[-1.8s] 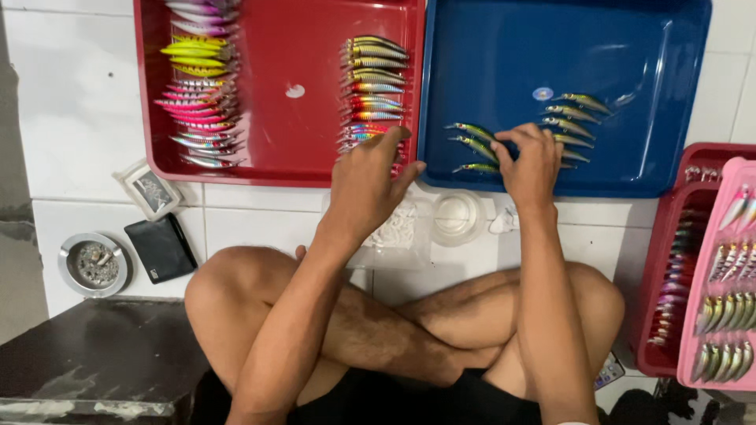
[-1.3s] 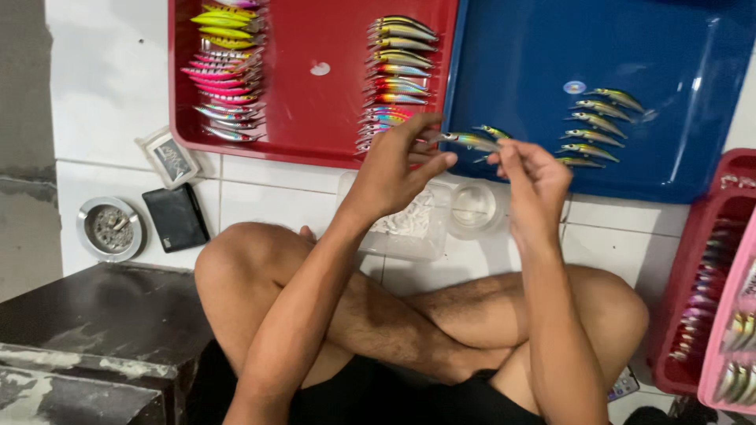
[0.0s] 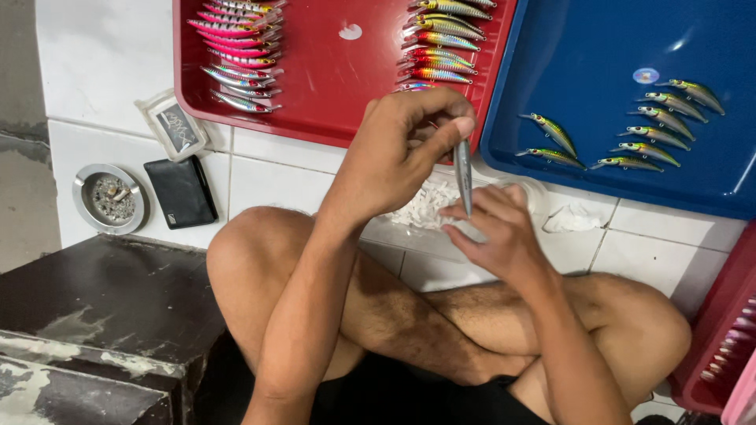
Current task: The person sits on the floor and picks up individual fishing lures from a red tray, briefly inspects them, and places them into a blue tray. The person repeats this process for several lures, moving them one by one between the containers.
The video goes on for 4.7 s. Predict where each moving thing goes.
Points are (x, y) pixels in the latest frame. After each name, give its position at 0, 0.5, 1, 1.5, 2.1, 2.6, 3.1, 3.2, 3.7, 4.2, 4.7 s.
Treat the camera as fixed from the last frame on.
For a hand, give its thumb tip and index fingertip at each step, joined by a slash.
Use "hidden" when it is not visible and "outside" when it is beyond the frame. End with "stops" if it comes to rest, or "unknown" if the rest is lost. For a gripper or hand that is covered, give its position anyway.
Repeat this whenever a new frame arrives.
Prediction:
green and yellow fishing lure: (463, 175) (474, 199) (474, 212) (470, 206) (461, 203) (464, 204) (463, 205) (465, 207) (460, 197) (467, 198) (471, 198)
left hand: (469, 120)/(475, 120) (498, 146)/(480, 170) (507, 166)/(490, 183) (496, 161)/(476, 181) (487, 155)/(473, 172) (493, 157)/(478, 172) (497, 159)/(479, 177) (499, 159)/(479, 176) (486, 152)/(471, 169) stops
right hand: (441, 218)/(444, 216) (490, 282)/(472, 209) (498, 309)/(469, 231) (492, 316)/(455, 234) (497, 312)/(462, 219) (485, 297)/(465, 198) (481, 287)/(463, 202) (491, 298)/(471, 214) (480, 277)/(464, 196) (483, 275)/(465, 197) (478, 269)/(466, 189)

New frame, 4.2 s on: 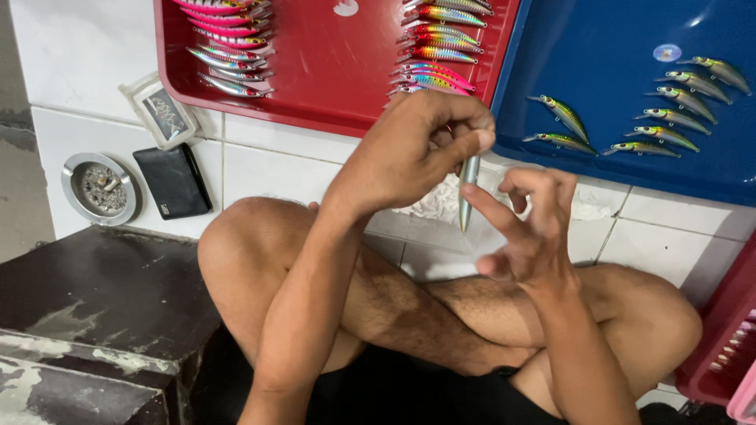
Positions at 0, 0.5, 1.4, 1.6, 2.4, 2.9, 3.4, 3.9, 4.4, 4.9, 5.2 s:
green and yellow fishing lure: (468, 191) (472, 192) (476, 202) (466, 112) outside outside outside outside outside outside outside
left hand: (494, 136)/(477, 157) (495, 138)/(471, 161) (506, 143)/(501, 157) (463, 60)/(482, 53) outside outside outside outside outside outside outside
right hand: (485, 272)/(466, 188) (480, 265)/(467, 179) (505, 261)/(540, 169) (577, 180)/(596, 106) outside outside outside outside outside stops

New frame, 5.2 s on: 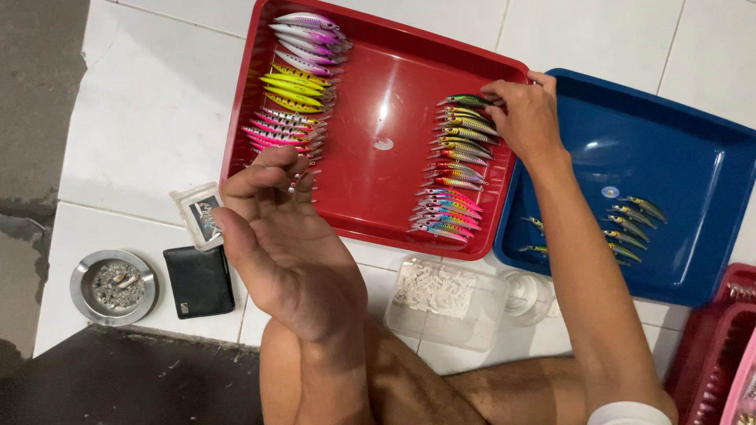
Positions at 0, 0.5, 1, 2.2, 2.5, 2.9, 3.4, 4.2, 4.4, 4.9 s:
green and yellow fishing lure: (535, 223) (535, 223) (535, 223) (491, 269) (480, 266) (474, 270) (485, 277) (488, 293) (490, 300) (491, 259)
left hand: (217, 218)/(270, 182) (218, 217)/(278, 182) (239, 208)/(298, 177) (537, 252)/(542, 242) (531, 249)/(536, 243) (524, 243)/(530, 237) (536, 246)/(539, 242) (536, 260)/(541, 259) (537, 266)/(542, 265) (509, 227)/(516, 223)
right hand: (486, 106)/(485, 86) (490, 107)/(486, 87) (558, 200)/(554, 182) (512, 342)/(525, 280) (501, 363)/(496, 307) (458, 320)/(465, 322) (503, 309)/(514, 306) (507, 372)/(487, 294) (509, 358)/(489, 293) (562, 383)/(488, 304)

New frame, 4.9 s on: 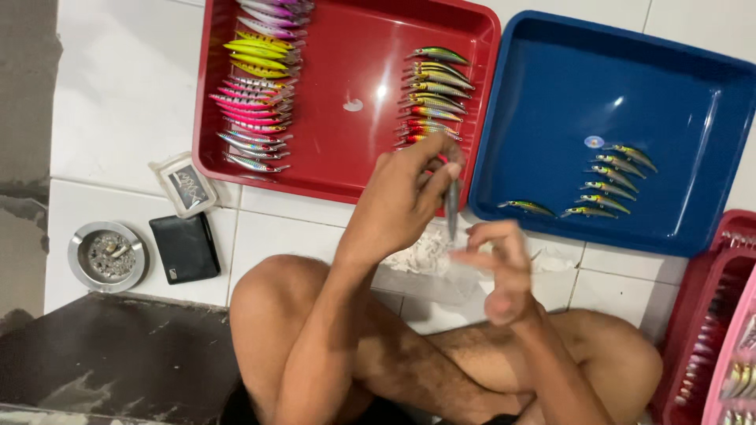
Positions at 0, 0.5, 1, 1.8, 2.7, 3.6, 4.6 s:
green and yellow fishing lure: (451, 207) (457, 58) (444, 44) stops
green and yellow fishing lure: (528, 207) (528, 207) (528, 207) (528, 207) (518, 201) (452, 240) (446, 239)
left hand: (454, 166)/(462, 161) (386, 108)/(325, 64) (361, 101)/(322, 74) (368, 101)/(337, 83) (477, 146)/(463, 125) (474, 194)/(469, 207) (476, 194)/(461, 213)
right hand: (514, 318)/(452, 253) (467, 80)/(475, 33) (456, 51)/(454, 25) (460, 45)/(454, 18) (532, 214)/(527, 188) (470, 330)/(442, 265) (456, 320)/(433, 255)

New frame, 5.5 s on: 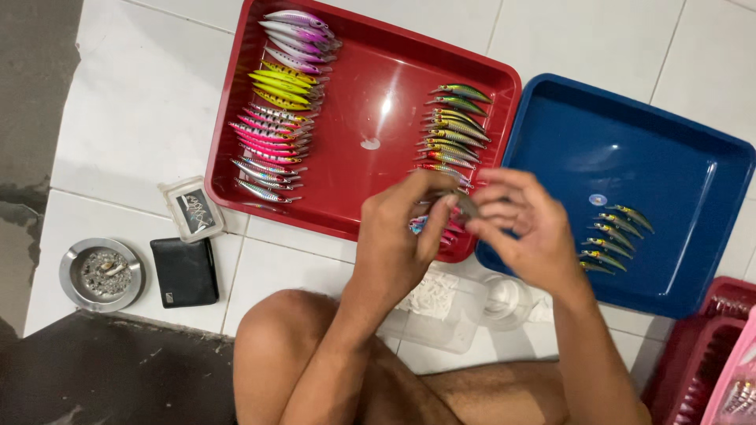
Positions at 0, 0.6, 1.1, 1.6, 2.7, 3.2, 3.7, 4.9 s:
green and yellow fishing lure: (465, 204) (467, 76) (460, 78) (472, 86) stops
olive and silver fishing lure: (594, 267) hidden hidden hidden (544, 280) (472, 302) (476, 297) (473, 312)
left hand: (458, 199)/(463, 190) (440, 180)/(421, 161) (443, 183)/(429, 167) (447, 187)/(432, 171) (540, 307)/(551, 269) (516, 273)/(524, 272) (509, 263)/(520, 261) (512, 280)/(517, 284)
right hand: (466, 226)/(485, 167) (485, 89)/(488, 73) (486, 86)/(481, 75) (541, 124)/(538, 119) (528, 285)/(540, 266) (515, 319)/(532, 283) (468, 361)/(465, 295) (470, 344)/(479, 340)

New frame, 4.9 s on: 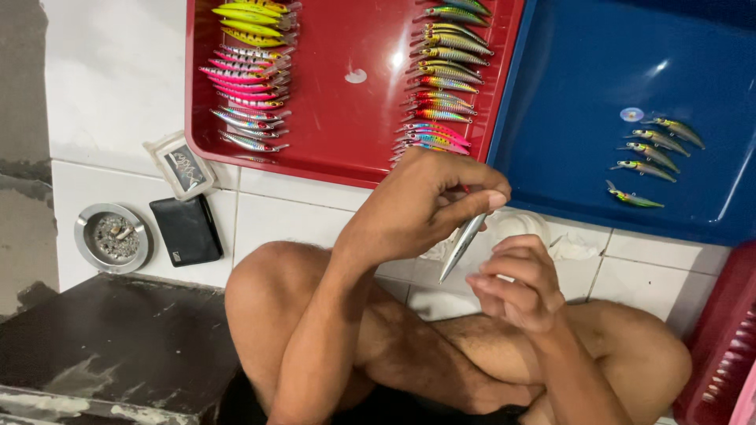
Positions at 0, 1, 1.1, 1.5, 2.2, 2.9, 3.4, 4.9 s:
olive and silver fishing lure: (462, 244) (478, 183) (487, 182) (495, 175) (483, 173) (485, 182) (462, 140) (456, 20)
left hand: (502, 201)/(508, 205) (486, 140)/(477, 149) (490, 144)/(481, 153) (494, 144)/(482, 155) (471, 126)/(469, 127) (473, 124)/(474, 125) (421, 100)/(426, 99) (313, 80)/(296, 56)
right hand: (468, 283)/(477, 278) (448, 291)/(488, 197) (456, 282)/(498, 184) (473, 277)/(508, 167) (442, 259)/(457, 230) (530, 234)/(527, 192) (576, 178)/(556, 196) (468, 31)/outside

